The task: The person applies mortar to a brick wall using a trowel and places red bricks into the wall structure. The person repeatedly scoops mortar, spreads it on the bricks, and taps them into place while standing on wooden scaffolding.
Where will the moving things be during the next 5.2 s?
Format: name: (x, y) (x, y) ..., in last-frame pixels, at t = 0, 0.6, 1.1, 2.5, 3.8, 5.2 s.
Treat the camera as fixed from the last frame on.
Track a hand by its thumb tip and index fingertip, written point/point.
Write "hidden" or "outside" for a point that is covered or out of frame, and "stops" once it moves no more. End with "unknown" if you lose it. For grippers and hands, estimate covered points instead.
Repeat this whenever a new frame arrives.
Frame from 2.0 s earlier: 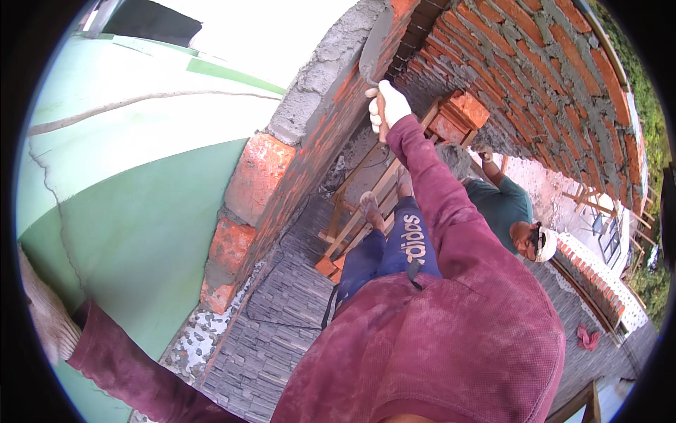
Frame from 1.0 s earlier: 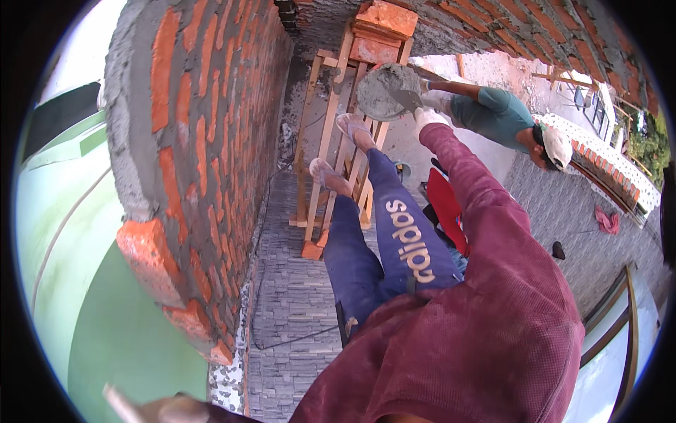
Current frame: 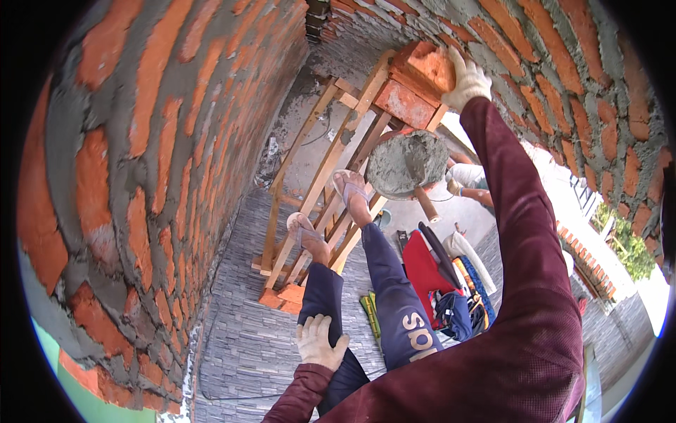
steel trowel with wooden handle: (419, 194) (419, 194) (419, 194) (414, 173) hidden (438, 189)
left hand: (346, 338)/(328, 318) outside unknown

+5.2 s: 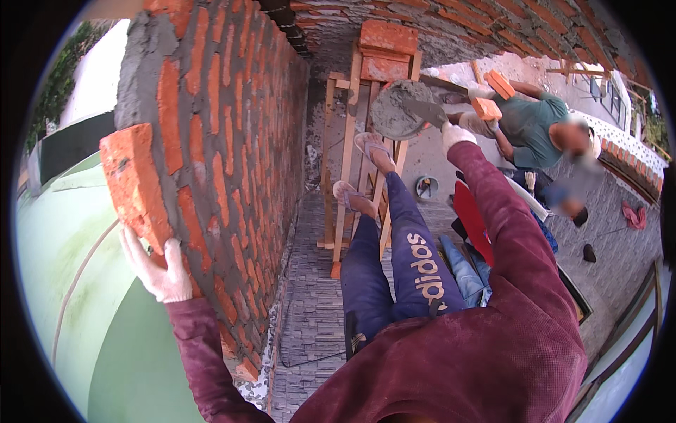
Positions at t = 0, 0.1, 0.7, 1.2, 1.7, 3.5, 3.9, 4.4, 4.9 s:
steel trowel with wooden handle: (428, 113) (423, 103) (407, 133) (404, 132) (256, 66) (392, 140) (383, 118) (388, 126) (361, 114)
left hand: (165, 242)/(126, 225) (159, 253)/(119, 235) (143, 263)/(113, 254) (142, 263)/(120, 249) (170, 239)/(131, 225) (133, 266)/(112, 245) (138, 260)/(115, 246) (144, 246)/(120, 235) (165, 252)/(138, 238)
right hand: (448, 136)/(448, 133) (443, 118)/(442, 116) (408, 144)/(408, 136) (401, 153)/(408, 149) (289, 142)/(294, 119) (392, 159)/(393, 160) (374, 126)/(378, 124) (376, 143)/(380, 139) (370, 171)/(373, 158)

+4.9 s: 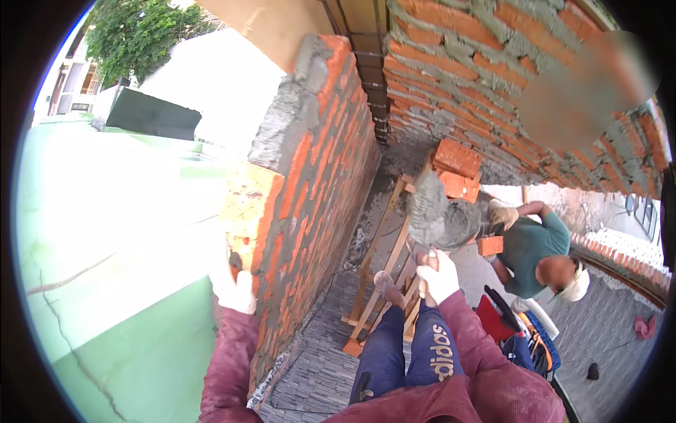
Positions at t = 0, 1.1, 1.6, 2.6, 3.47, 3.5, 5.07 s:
steel trowel with wooden handle: (427, 222) (333, 69) (320, 45) (354, 55) (314, 4) (308, 7) (330, 217)
left hand: (245, 264)/(222, 240) (268, 260)/(237, 231) (273, 252)/(238, 225) (272, 253)/(235, 225) (277, 254)/(243, 227) (277, 254)/(242, 227) (254, 259)/(227, 229)
right hand: (421, 266)/(425, 257) (350, 94)/(359, 107) (339, 35)/(353, 53) (376, 64)/(384, 82) outside outside (349, 241)/(344, 249)

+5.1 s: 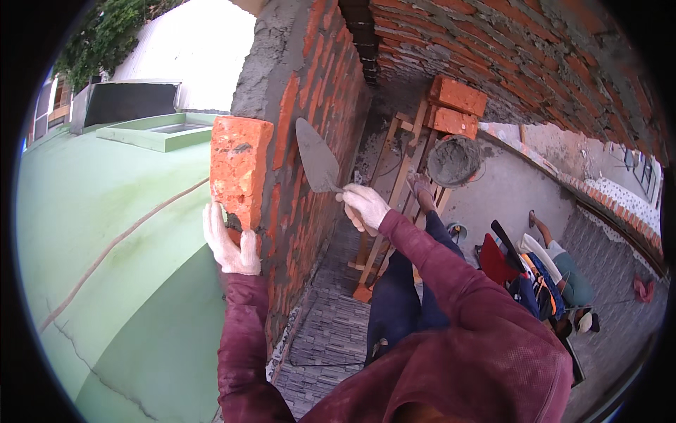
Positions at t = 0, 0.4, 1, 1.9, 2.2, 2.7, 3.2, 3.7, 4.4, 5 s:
steel trowel with wooden handle: (320, 169) (452, 163) (445, 181) (477, 109) (437, 77) (461, 141) (453, 141) outside (225, 41) (221, 21)
full red brick: (458, 96) (458, 96) (459, 93) (407, 164) (344, 160) (249, 27) (260, 43) (248, 57) (253, 48) (254, 55)
left hand: (248, 229)/(215, 204) (316, 206)/(283, 186) (449, 106)/(465, 79) (396, 183)/(354, 142) (401, 193)/(292, 129) (276, 42)/(216, 13) (284, 60)/(231, 24) (275, 104)/(211, 86) (277, 93)/(223, 88) (277, 94)/(221, 88)
right hand: (343, 192)/(339, 200) (437, 197)/(448, 190) (453, 189)/(454, 191) (421, 185)/(434, 165) (398, 189)/(408, 162) (460, 203)/(463, 194) (459, 201)/(462, 192) (382, 69)/(378, 19) (270, 58)/(274, 39) (277, 42)/(288, 24)

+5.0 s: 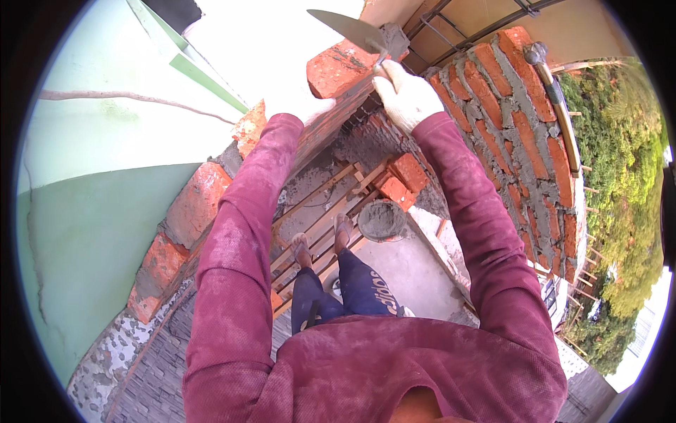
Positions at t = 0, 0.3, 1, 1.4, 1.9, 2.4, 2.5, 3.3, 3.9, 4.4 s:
steel trowel with wooden handle: (361, 35) (356, 49) (364, 48) (330, 241) (320, 248) (315, 238) (313, 234) (324, 226) (394, 214) (455, 203)
red half brick: (249, 298) (249, 298) (249, 298) (249, 298) (249, 298) (248, 291) (248, 293) (306, 281) (324, 284) (407, 102)
left hand: (332, 101)/(301, 63) (327, 101)/(297, 67) (306, 326)/(295, 320) (319, 336)/(318, 337) (310, 300)/(308, 305) (256, 287)/(235, 292) (255, 287)/(236, 291) (292, 283)/(310, 269) (339, 304)/(302, 256) (403, 137)/(378, 69)
right hand: (377, 81)/(384, 74) (371, 92)/(377, 84) (375, 118)/(382, 102) (343, 290)/(344, 282) (344, 273)/(348, 268) (332, 258)/(332, 262) (332, 258)/(330, 261) (335, 293)/(329, 264) (341, 287)/(358, 266) (411, 248)/(414, 239)

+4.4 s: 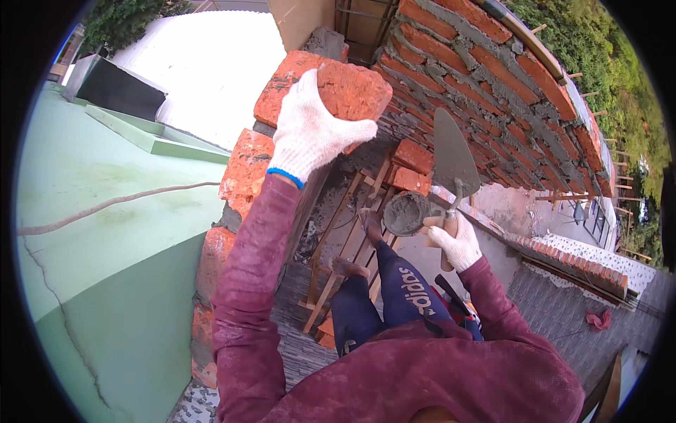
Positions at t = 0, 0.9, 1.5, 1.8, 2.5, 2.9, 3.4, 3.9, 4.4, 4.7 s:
steel trowel with wooden handle: (456, 167) (442, 221) (440, 214) (438, 215) (428, 196) (423, 173) (423, 164) (468, 148) (437, 113) (357, 169)
red half brick: (351, 94) (333, 30) (332, 32) (331, 31) (334, 31) (334, 30) (336, 33) (371, 47) (352, 186) (341, 207)
left hand: (367, 128)/(315, 77) (342, 47)/(302, 29) (340, 49)/(301, 29) (337, 50)/(299, 25) (339, 51)/(305, 21) (339, 49)/(309, 30) (337, 55)/(310, 25) (359, 79)/(330, 46) (338, 192)/(338, 179) (326, 209)/(327, 197)
right hand: (431, 231)/(432, 221) (437, 260)/(441, 259) (438, 250)/(443, 250) (435, 252)/(440, 250) (432, 237)/(437, 237) (431, 218)/(436, 215) (429, 212)/(434, 206) (453, 202)/(460, 187) (411, 179)/(419, 163) (382, 206)/(387, 196)

